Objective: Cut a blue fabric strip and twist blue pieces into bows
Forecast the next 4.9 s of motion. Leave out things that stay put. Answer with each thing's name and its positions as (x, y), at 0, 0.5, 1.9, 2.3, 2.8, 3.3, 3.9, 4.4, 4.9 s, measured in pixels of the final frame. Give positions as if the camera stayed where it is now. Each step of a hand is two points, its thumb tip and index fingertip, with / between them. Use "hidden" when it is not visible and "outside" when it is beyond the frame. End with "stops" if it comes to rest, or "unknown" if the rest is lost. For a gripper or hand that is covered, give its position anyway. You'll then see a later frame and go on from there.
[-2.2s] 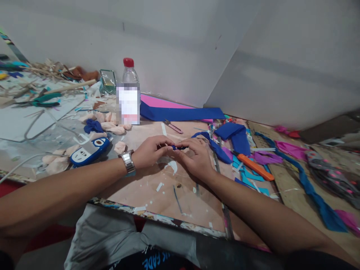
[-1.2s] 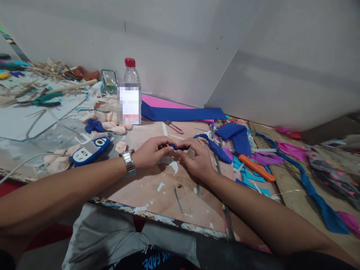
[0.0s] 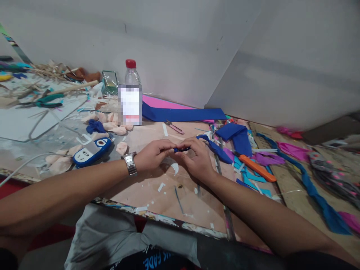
twisted blue fabric strip: (208, 140) (209, 140) (211, 141) (210, 143) (210, 143) (211, 144) (212, 146) stops
left hand: (175, 150)/(180, 153) (175, 150)/(181, 149) (178, 153)/(176, 149) (176, 150)/(176, 146) (177, 151)/(177, 148) (178, 154)/(178, 149) (178, 150)/(182, 146) (178, 152)/(183, 149) (178, 152)/(178, 146)

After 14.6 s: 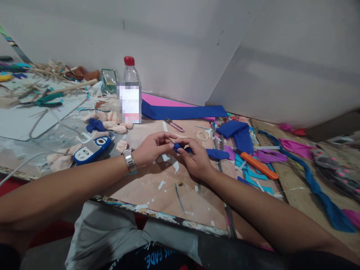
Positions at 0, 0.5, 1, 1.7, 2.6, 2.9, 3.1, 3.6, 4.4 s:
left hand: (177, 146)/(178, 138) (178, 150)/(179, 141) (177, 150)/(178, 141) (178, 149)/(179, 142) (178, 144)/(177, 135) (178, 145)/(174, 140) (179, 145)/(170, 140) (178, 146)/(173, 139) (179, 151)/(180, 137)

